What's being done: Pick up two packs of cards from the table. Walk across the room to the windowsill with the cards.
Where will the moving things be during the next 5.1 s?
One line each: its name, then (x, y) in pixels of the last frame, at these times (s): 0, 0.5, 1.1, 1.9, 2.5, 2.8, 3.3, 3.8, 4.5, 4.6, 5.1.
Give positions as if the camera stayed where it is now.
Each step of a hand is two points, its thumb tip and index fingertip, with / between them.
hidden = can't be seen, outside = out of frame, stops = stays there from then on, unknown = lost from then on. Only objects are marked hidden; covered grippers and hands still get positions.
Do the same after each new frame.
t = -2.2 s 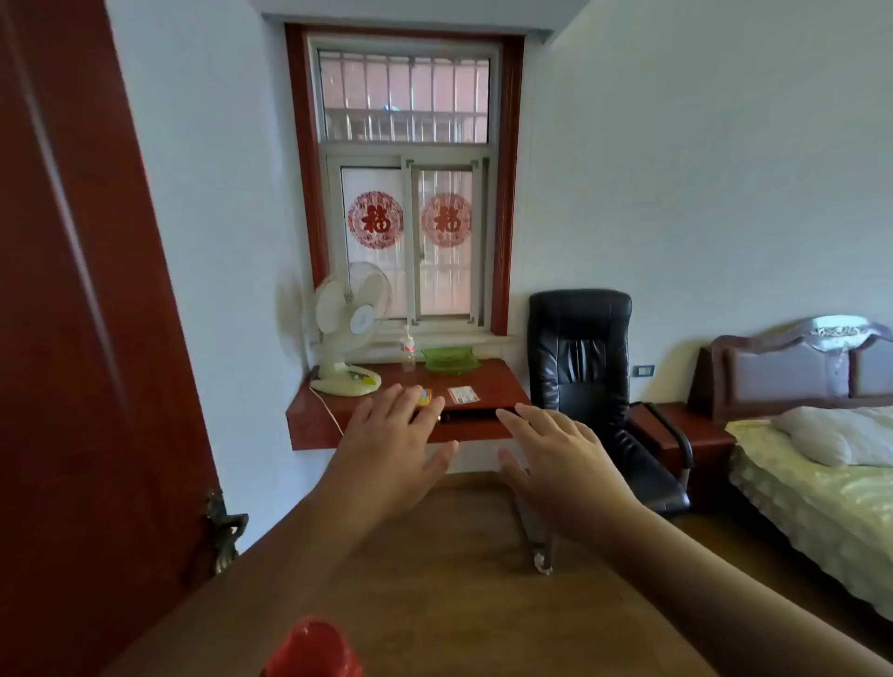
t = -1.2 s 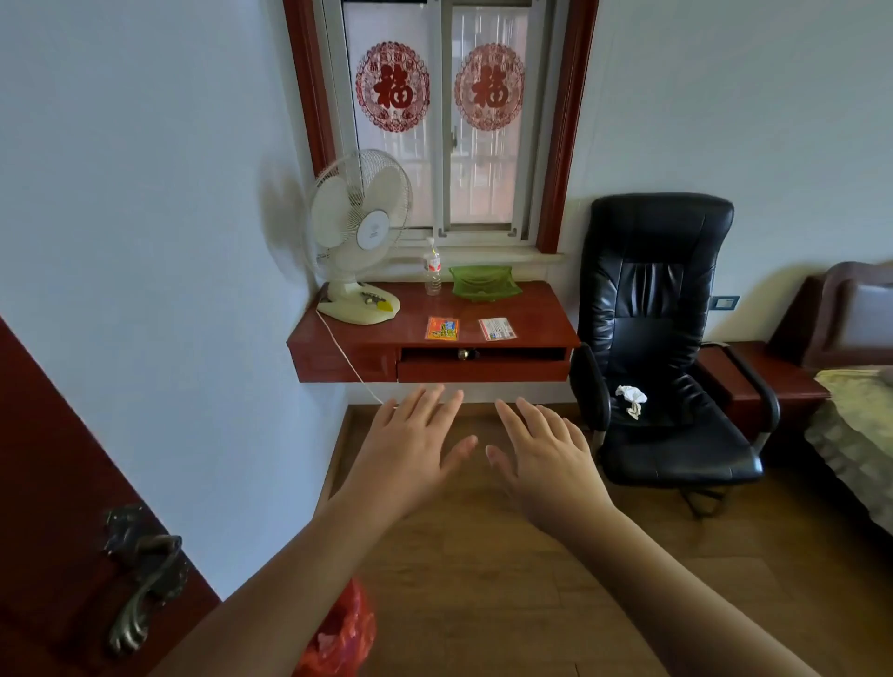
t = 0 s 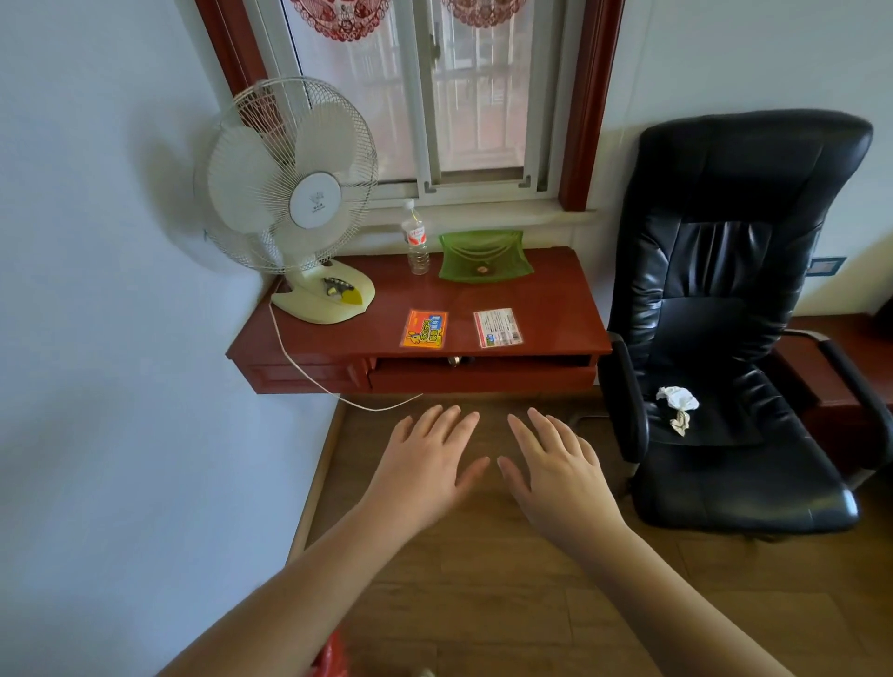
orange card pack: (424, 329) (424, 329) (424, 329) (424, 329) (425, 333) (425, 330) (418, 319) (439, 292) (565, 333) (592, 354) (730, 457)
white card pack with printed text: (497, 328) (497, 328) (497, 328) (497, 328) (496, 329) (495, 323) (480, 308) (491, 303) (613, 375) (644, 402) (798, 541)
left hand: (485, 456)/(473, 408) (430, 367)/(429, 345) (450, 329)/(446, 316) (425, 327)/(415, 319) (427, 330)/(397, 331) (424, 329)/(406, 325) (416, 314)/(415, 311) (432, 283)/(439, 281) (563, 316)/(570, 323) (591, 336)/(598, 342) (735, 435)/(740, 442)
right hand: (500, 455)/(512, 412) (453, 371)/(465, 345) (475, 332)/(484, 315) (494, 320)/(515, 313) (487, 330)/(522, 323) (490, 325)/(509, 321) (482, 308)/(481, 317) (500, 298)/(494, 307) (627, 373)/(618, 377) (659, 398)/(649, 401) (820, 542)/(806, 541)

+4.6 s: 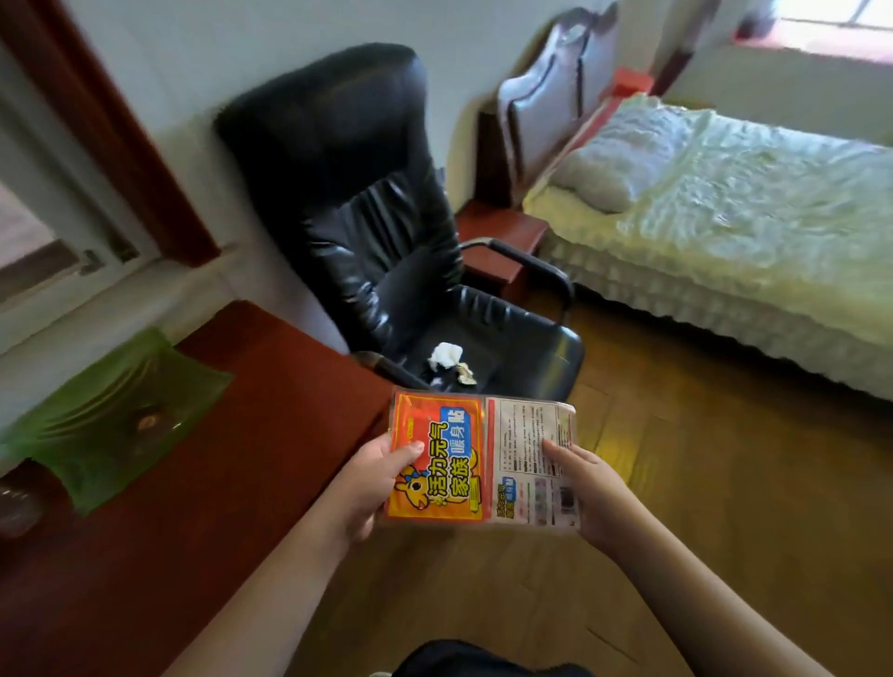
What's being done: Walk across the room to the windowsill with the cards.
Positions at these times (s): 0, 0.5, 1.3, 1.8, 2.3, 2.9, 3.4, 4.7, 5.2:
orange card pack: (437, 456) (622, 441) (794, 373) outside outside outside outside outside outside
white card pack with printed text: (533, 463) (732, 478) outside outside outside outside outside outside outside
left hand: (421, 442)/(431, 438) (615, 423)/(616, 422) (801, 349)/(804, 353) outside outside outside outside outside outside
right hand: (539, 445)/(525, 449) (739, 465)/(717, 464) outside/(892, 433) outside outside outside outside outside outside

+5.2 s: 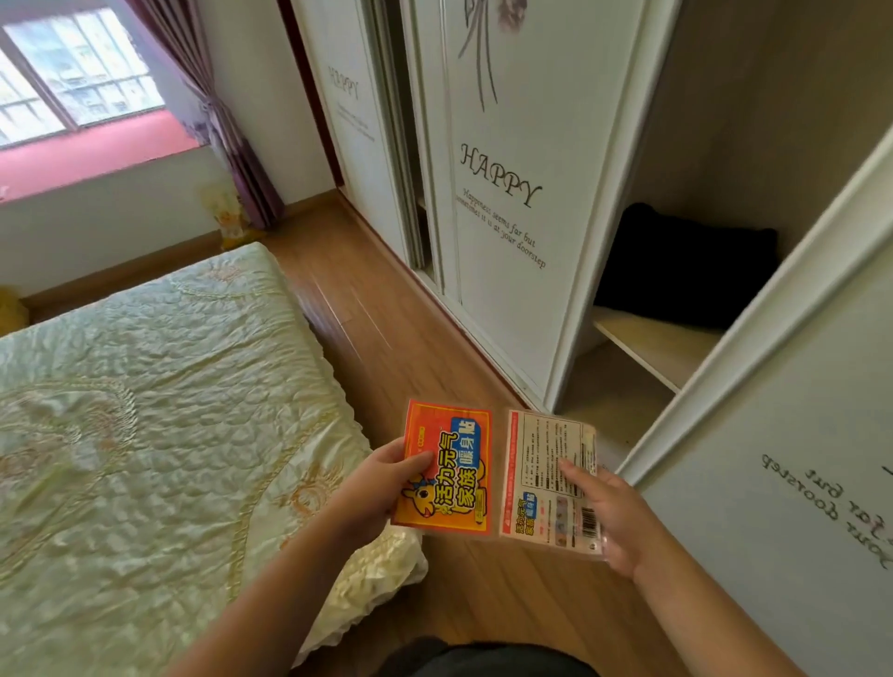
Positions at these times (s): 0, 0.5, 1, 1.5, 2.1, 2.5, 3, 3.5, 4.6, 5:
orange card pack: (445, 468) (395, 363) (359, 287) (363, 224) (324, 205) (278, 182) (275, 158) (270, 128) (213, 111) (199, 98)
white card pack with printed text: (553, 482) (477, 353) (438, 271) (422, 209) (375, 185) (329, 162) (319, 143) (306, 121) (245, 102) (228, 90)
left hand: (432, 453)/(442, 445) (383, 354)/(391, 350) (350, 285)/(353, 281) (355, 219)/(356, 224) (313, 204)/(313, 200) (267, 182)/(269, 177) (265, 157)/(267, 155) (262, 127)/(263, 126) (203, 109)/(206, 112) (191, 95)/(193, 99)
right hand: (559, 466)/(546, 468) (480, 339)/(473, 345) (444, 262)/(439, 264) (427, 198)/(422, 203) (380, 175)/(374, 179) (332, 150)/(330, 159) (323, 135)/(320, 140) (310, 113)/(306, 116) (247, 96)/(243, 98) (229, 84)/(225, 87)

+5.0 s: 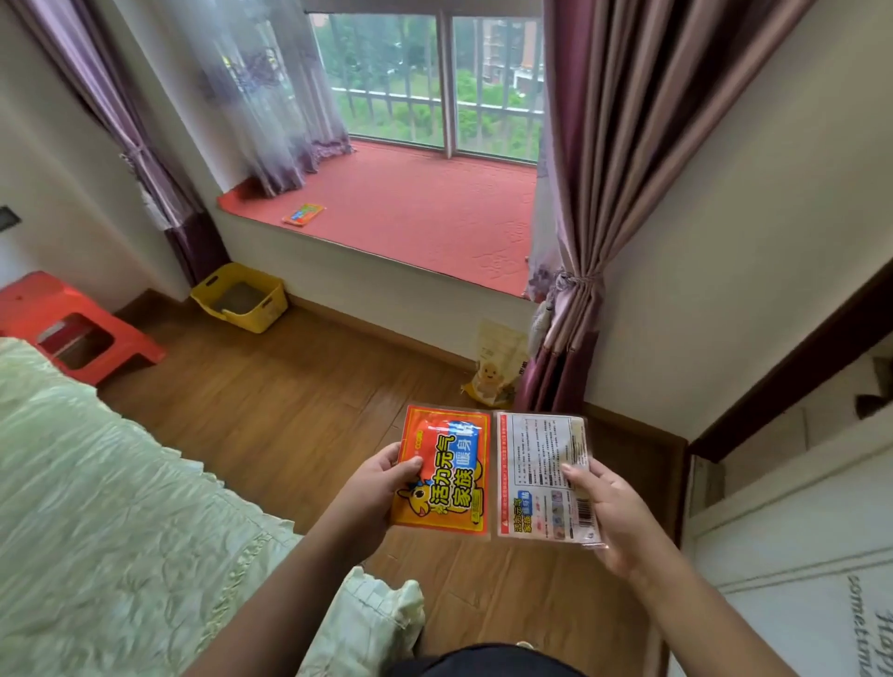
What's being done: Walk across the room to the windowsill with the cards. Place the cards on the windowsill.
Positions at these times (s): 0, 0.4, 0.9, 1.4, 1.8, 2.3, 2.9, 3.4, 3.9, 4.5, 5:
orange card pack: (444, 470) (419, 407) (352, 326) (321, 267) (296, 236) (226, 219) (196, 192) (199, 166) (216, 154) (246, 150) hidden
white card pack with printed text: (546, 477) (505, 395) (426, 296) (380, 243) (347, 211) (276, 192) (244, 175) (244, 154) (248, 142) (263, 147) (280, 166)
left hand: (427, 460)/(432, 453) (402, 401)/(407, 397) (334, 322)/(340, 320) (306, 265)/(312, 264) (280, 235)/(285, 235) (212, 219)/(216, 217) (183, 191)/(188, 188) (184, 162)/(192, 162) (204, 149)/(212, 151) (240, 144)/(249, 146) (275, 163)/(281, 163)
right hand: (564, 467)/(548, 456) (521, 382)/(508, 377) (437, 285)/(426, 284) (388, 234)/(379, 235) (351, 202)/(345, 203) (281, 184)/(274, 185) (248, 168)/(244, 170) (249, 148)/(245, 150) (252, 135)/(250, 138) (269, 144)/(267, 145) (283, 164)/(285, 164)

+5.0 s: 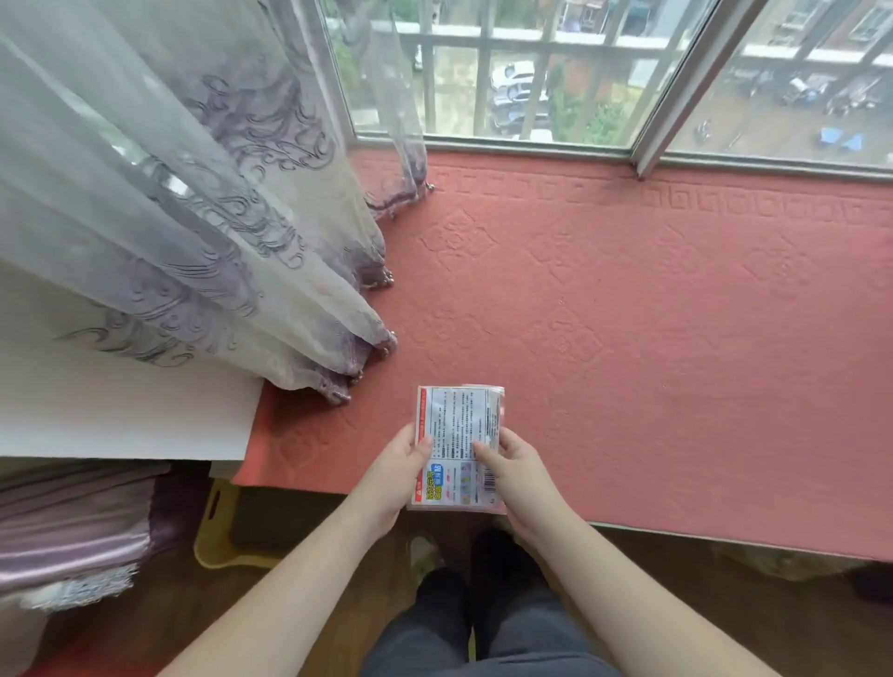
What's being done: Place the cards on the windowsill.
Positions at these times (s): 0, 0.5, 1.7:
left hand: (433, 436)/(445, 424) (443, 440)/(459, 439) (447, 434)/(437, 423)
right hand: (474, 443)/(465, 427) (499, 454)/(491, 453) (491, 441)/(495, 429)

